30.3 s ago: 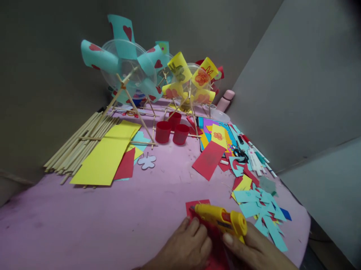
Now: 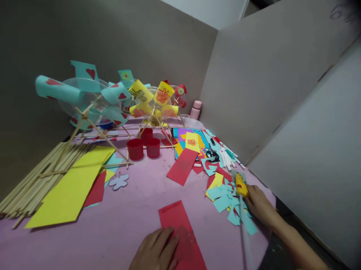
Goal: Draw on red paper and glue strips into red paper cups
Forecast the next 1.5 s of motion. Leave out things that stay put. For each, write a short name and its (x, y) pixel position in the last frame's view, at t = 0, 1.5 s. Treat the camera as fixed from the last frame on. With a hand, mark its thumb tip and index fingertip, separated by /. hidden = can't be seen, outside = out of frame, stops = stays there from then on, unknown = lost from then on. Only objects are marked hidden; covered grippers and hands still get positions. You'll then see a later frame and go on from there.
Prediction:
yellow hot glue gun: (241, 187) (244, 196)
long red paper strip: (183, 238) (162, 223)
left hand: (180, 258)/(177, 238) (162, 191)/(164, 200)
right hand: (244, 194)/(241, 190) (172, 208)/(178, 216)

